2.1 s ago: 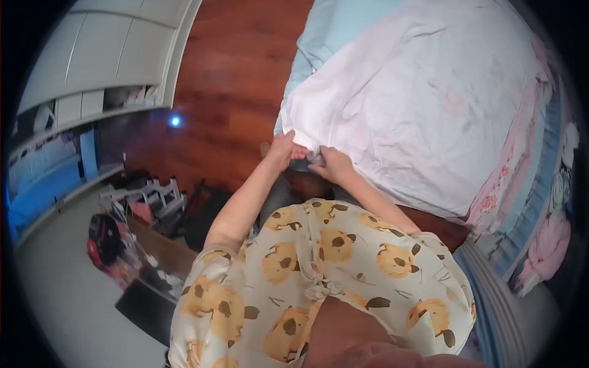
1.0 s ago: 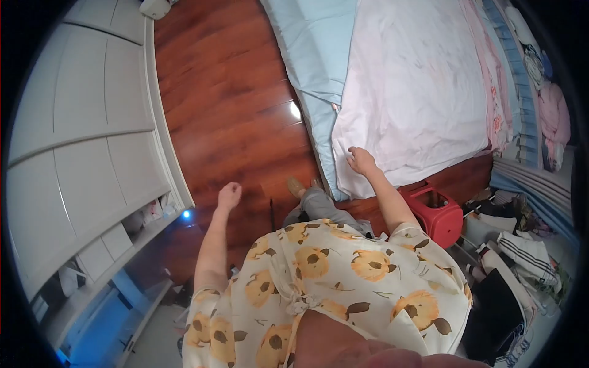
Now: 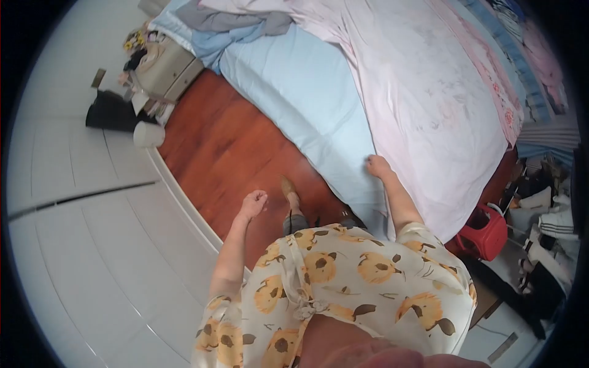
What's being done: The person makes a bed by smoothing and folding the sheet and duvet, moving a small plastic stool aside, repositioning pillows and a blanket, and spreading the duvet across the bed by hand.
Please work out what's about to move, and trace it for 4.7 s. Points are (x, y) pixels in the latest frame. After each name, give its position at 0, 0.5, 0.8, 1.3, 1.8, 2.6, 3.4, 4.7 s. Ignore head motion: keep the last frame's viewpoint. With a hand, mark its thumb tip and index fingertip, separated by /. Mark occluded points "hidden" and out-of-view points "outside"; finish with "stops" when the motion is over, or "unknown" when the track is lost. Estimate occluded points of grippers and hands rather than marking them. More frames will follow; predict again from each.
pink floral bed sheet: (433, 101) (433, 101) (433, 101) (361, 18) outside outside (304, 22) outside
left hand: (266, 196)/(268, 195) (218, 82)/(220, 84) (216, 28)/(211, 29) outside outside outside (206, 31)/(214, 23) (175, 4)/(178, 2)
right hand: (368, 164)/(369, 161) (348, 165)/(348, 167) (336, 108)/(337, 107) (308, 61)/(314, 55) (289, 5)/(292, 2) (230, 25)/(233, 23) (309, 171)/(311, 175) (283, 70)/(280, 69)

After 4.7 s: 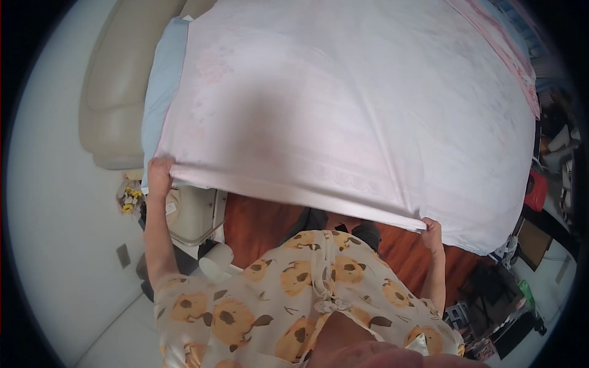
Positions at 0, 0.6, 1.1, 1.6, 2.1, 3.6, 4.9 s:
pink floral bed sheet: (341, 106) (371, 115) (401, 111) (341, 57) (350, 56) (527, 177) (530, 200)
left hand: (170, 170)/(172, 163) (132, 181)/(133, 177) (140, 200)/(147, 199) (128, 47)/(132, 47) (220, 25)/(208, 18) (438, 248)/(453, 237) (496, 256)/(497, 246)
right hand: (422, 226)/(419, 227) (471, 228)/(471, 226) (484, 228)/(481, 227) (517, 93)/(519, 89) (412, 84)/(412, 68) (466, 288)/(470, 284) (517, 252)/(517, 250)

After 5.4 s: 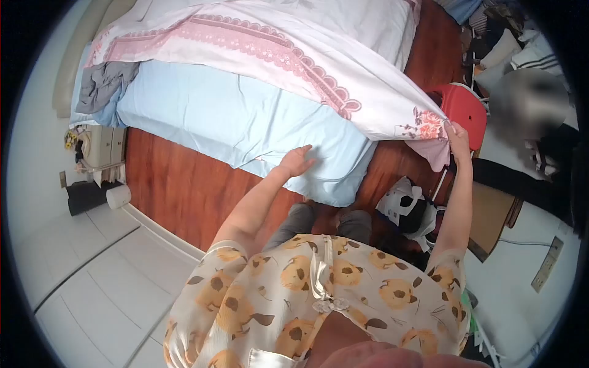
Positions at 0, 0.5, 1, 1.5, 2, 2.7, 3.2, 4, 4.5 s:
pink floral bed sheet: (294, 41) (320, 56) (334, 60) (345, 60) (323, 41) (336, 39) (339, 37) (321, 25) (321, 25)
left hand: (312, 161)/(308, 145) (339, 126)/(332, 125) (343, 89)/(344, 96) (345, 104)/(353, 109) (349, 116)/(337, 102) (355, 119)/(341, 103) (355, 118)/(341, 105) (354, 120)/(341, 112) (268, 196)/(264, 191)
right hand: (445, 123)/(441, 124) (450, 71)/(454, 72) (389, 127)/(387, 132) (435, 143)/(431, 140) (416, 120)/(415, 116) (390, 50)/(394, 48) (395, 45)/(396, 46) (364, 64)/(363, 54) (301, 137)/(294, 116)

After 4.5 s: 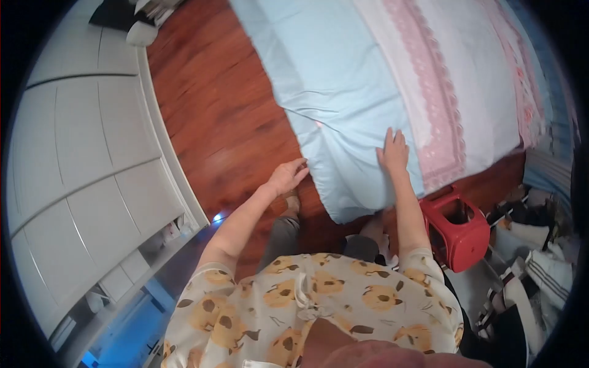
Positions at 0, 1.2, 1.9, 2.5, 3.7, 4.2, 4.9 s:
pink floral bed sheet: (456, 78) (456, 78) (456, 78) outside outside outside outside
left hand: (308, 171)/(306, 161) (191, 24)/(195, 26) unknown
right hand: (379, 149)/(392, 129) (304, 25)/(315, 20) (306, 8)/(319, 4) outside outside outside outside

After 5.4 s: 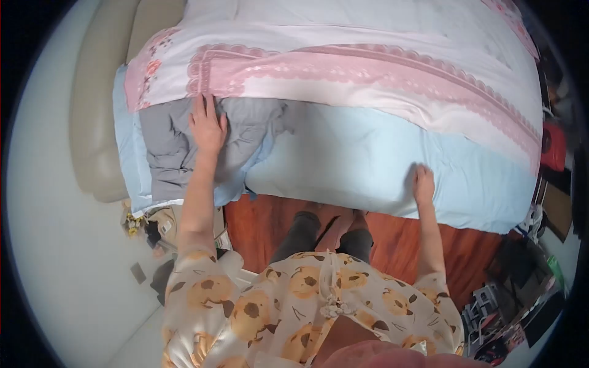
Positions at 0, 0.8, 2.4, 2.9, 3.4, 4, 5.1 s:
gray and blue blanket: (212, 145) (211, 138) (77, 193) (143, 135) (120, 126) (107, 135) (107, 135)
left hand: (223, 115)/(211, 94) (147, 158)/(154, 155) (55, 212)/(54, 217) (125, 152)/(120, 150) (112, 155)/(96, 165) (203, 183)/(181, 174) (159, 93)/(160, 97)
right hand: (417, 174)/(418, 167) (193, 147)/(198, 131) (50, 152)/(48, 160) (209, 123)/(205, 113) (358, 163)/(359, 152) (431, 180)/(430, 171) (492, 132)/(486, 137)

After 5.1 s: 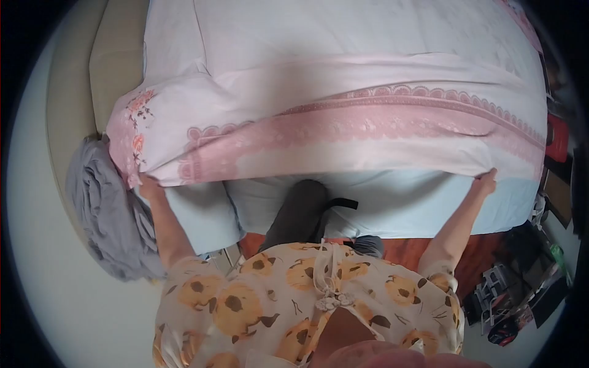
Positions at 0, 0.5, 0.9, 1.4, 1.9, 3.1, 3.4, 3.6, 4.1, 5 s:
pink floral bed sheet: (331, 92) (313, 79) (294, 21) (338, 9) stops
left hand: (143, 173)/(145, 172) (140, 171)/(145, 167) (93, 95)/(99, 90) (209, 42)/(191, 40) (365, 112)/(354, 88) (415, 170)/(412, 150) (457, 236)/(462, 220) (471, 236)/(475, 220) (510, 226)/(515, 212) (525, 201)/(525, 181)
right hand: (494, 167)/(487, 170) (493, 174)/(489, 174) (548, 81)/(552, 85) (425, 80)/(438, 73) (424, 87)/(438, 77) (473, 209)/(485, 200) (460, 238)/(468, 225) (474, 262)/(479, 251) (521, 246)/(523, 239) (548, 181)/(550, 172)

